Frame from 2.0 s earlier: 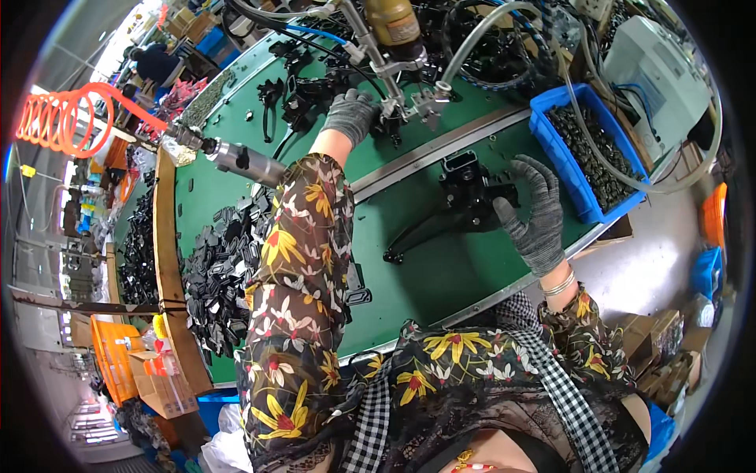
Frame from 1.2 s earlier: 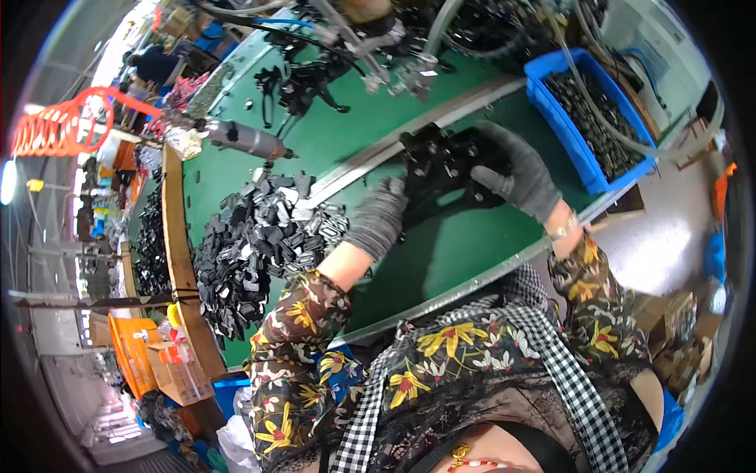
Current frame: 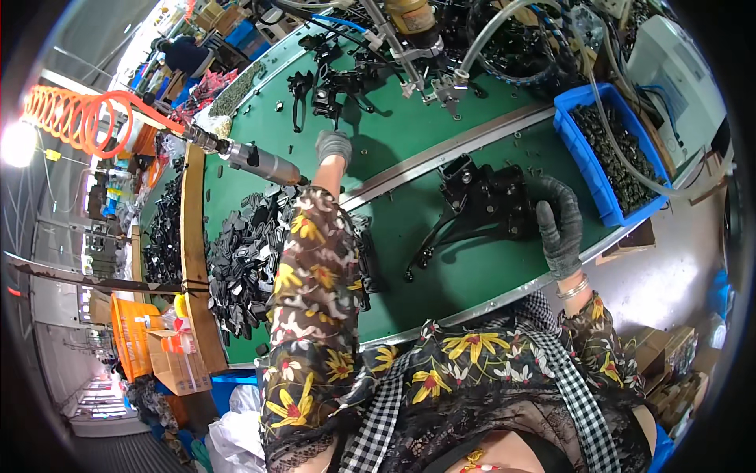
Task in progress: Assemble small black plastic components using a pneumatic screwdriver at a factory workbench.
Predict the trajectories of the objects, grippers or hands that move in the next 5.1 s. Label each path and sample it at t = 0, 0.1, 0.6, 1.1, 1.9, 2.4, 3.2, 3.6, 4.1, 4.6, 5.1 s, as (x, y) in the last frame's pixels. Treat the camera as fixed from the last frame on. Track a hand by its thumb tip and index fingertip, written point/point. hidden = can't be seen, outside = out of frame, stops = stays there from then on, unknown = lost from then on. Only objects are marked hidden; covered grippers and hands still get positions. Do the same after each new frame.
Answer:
black brake lever assembly: (327, 99) (352, 90) (433, 173) (453, 176) stops
black rectangular reservoir cap: hidden hidden hidden hidden hidden hidden hidden hidden hidden (347, 285) (417, 235)
black rubber gasket: hidden hidden hidden hidden hidden hidden hidden hidden hidden (416, 249) (429, 232)
left hand: (349, 134)/(342, 140) (358, 136)/(352, 143) (407, 224)/(402, 218) (438, 234)/(424, 206) (422, 267)/(402, 252) (334, 240)/(312, 236) (245, 262)/(229, 269) (281, 252)/(274, 261) (323, 253)/(303, 244) (360, 292)/(343, 283) (412, 246)/(409, 221)
right hand: (544, 204)/(548, 184) (546, 206)/(552, 188) (516, 196)/(528, 153) (529, 224)/(537, 172) (440, 260)/(427, 238) (417, 251)/(405, 225) (421, 244)/(410, 228) (420, 242)/(411, 229) (415, 237)/(406, 225) (428, 247)/(416, 235) (438, 227)/(434, 224)

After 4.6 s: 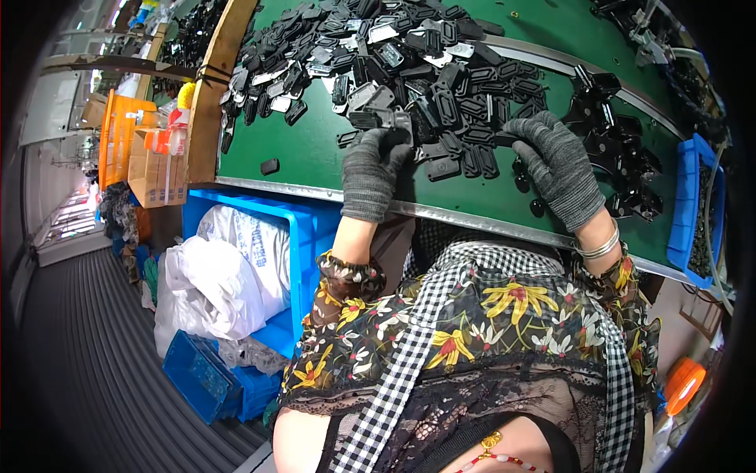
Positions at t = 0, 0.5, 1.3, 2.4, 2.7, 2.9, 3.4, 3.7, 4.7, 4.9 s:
black rectangular reservoir cap: (395, 137) (534, 125) (613, 161) (583, 84) (589, 88) (586, 90) (593, 82) (597, 77) stops
black rectangular reservoir cap: hidden hidden hidden hidden hidden hidden hidden hidden (575, 121) (594, 136)
black rubber gasket: (506, 138) (543, 131) (608, 161) hidden hidden hidden hidden hidden hidden hidden
left hand: (404, 152)/(387, 134) (513, 134)/(522, 105) (588, 149)/(588, 145) (566, 78)/(563, 72) (577, 84)/(571, 74) (573, 83)/(570, 80) (536, 157)/(533, 137) (434, 123)/(410, 98) (567, 113)/(563, 103) (578, 119)/(576, 128)
right hand: (521, 145)/(514, 125) (558, 133)/(549, 127) (628, 163)/(629, 153) (590, 73)/(593, 68) (594, 77)/(598, 67) (596, 79)/(598, 70) (523, 102)/(520, 80) (482, 111)/(476, 89) (595, 123)/(591, 113) (613, 130)/(608, 119)

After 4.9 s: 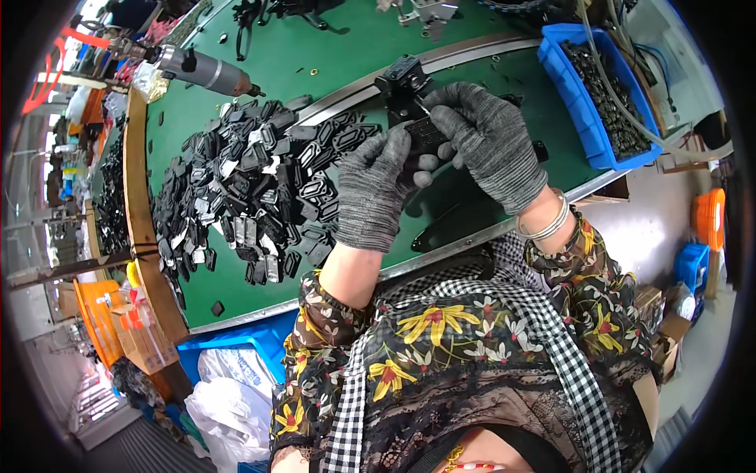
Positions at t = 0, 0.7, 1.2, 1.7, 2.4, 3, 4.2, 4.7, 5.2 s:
black rectangular reservoir cap: (424, 134) (452, 93) stops
black rectangular reservoir cap: hidden hidden hidden hidden (256, 217) (323, 173) (464, 111) (503, 106) (502, 107)
black rubber gasket: hidden hidden hidden hidden (333, 152) (343, 166) hidden hidden hidden
left hand: (400, 130)/(412, 135) (419, 153)/(415, 140) (425, 162)/(421, 154) (333, 237)/(326, 229) (255, 218)/(247, 217) (306, 184)/(307, 158) (453, 125)/(446, 114) (451, 175)/(450, 161) (450, 192)/(452, 173)
right hand: (436, 114)/(430, 105) (450, 73)/(452, 67) (454, 85)/(451, 70) (335, 187)/(326, 169) (338, 140)/(334, 134) (352, 150)/(345, 144) (477, 114)/(470, 84) (510, 86)/(515, 83) (474, 83)/(475, 67)

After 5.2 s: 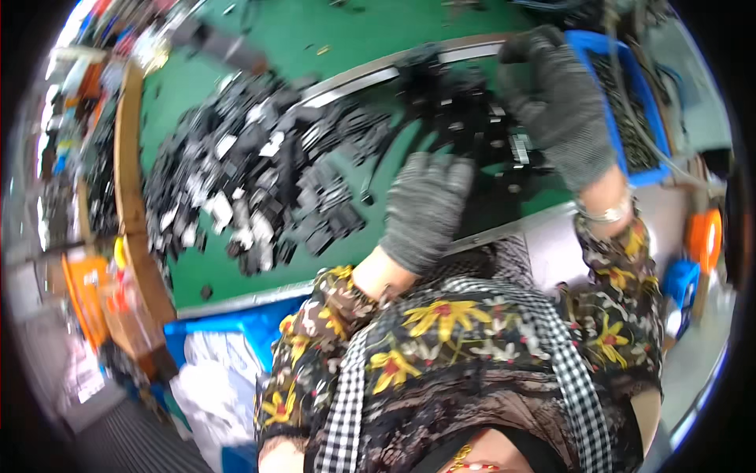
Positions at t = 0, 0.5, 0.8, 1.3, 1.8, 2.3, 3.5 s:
black brake lever assembly: (520, 171) (520, 171) (520, 171) (520, 171) (520, 171) hidden (536, 159)
black rectangular reservoir cap: hidden hidden hidden (276, 197) (384, 139) (481, 113) (535, 154)
black rubber gasket: hidden hidden hidden (333, 161) (392, 132) (484, 110) hidden
left hand: (459, 184)/(464, 165) (314, 239)/(303, 233) (302, 208)/(264, 201) (286, 195)/(276, 193) (372, 140)/(375, 128) (459, 118)/(454, 109) (533, 173)/(522, 135)
right hand: (500, 75)/(503, 59) (322, 186)/(311, 156) (330, 166)/(324, 144) (334, 150)/(332, 138) (392, 113)/(392, 109) (502, 115)/(493, 97) (554, 70)/(557, 57)

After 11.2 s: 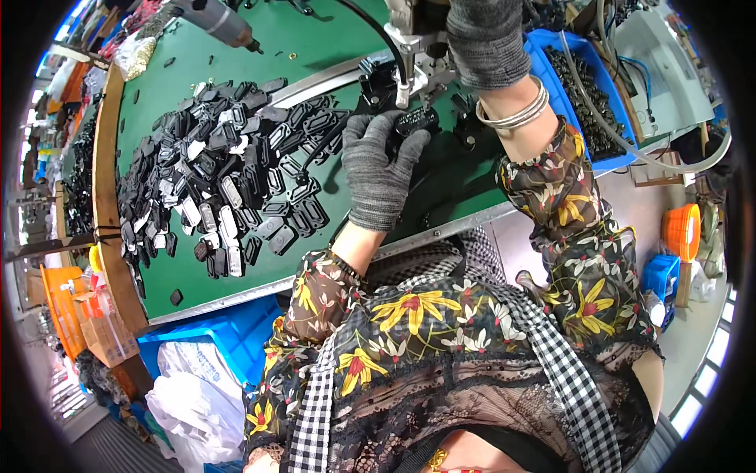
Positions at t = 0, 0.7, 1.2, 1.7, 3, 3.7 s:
black brake lever assembly: (411, 128) (414, 132) (414, 132) (396, 125) (438, 132) (438, 132)
black brake lever assembly: (378, 85) (378, 85) (378, 85) (378, 85) (397, 80) (388, 84)
gold pneumatic screwdriver with screw feeder: (428, 30) (400, 49) (412, 57) hidden hidden outside
black rectangular reservoir cap: (377, 63) hidden hidden hidden (403, 88) (407, 85)
black rectangular reservoir cap: (415, 121) (417, 127) (419, 126) (400, 117) (441, 118) (441, 118)
left hand: (417, 137)/(399, 116) (415, 140)/(395, 117) (421, 142)/(402, 118) (402, 131)/(378, 109) (409, 101)/(390, 85) (404, 105)/(388, 93)

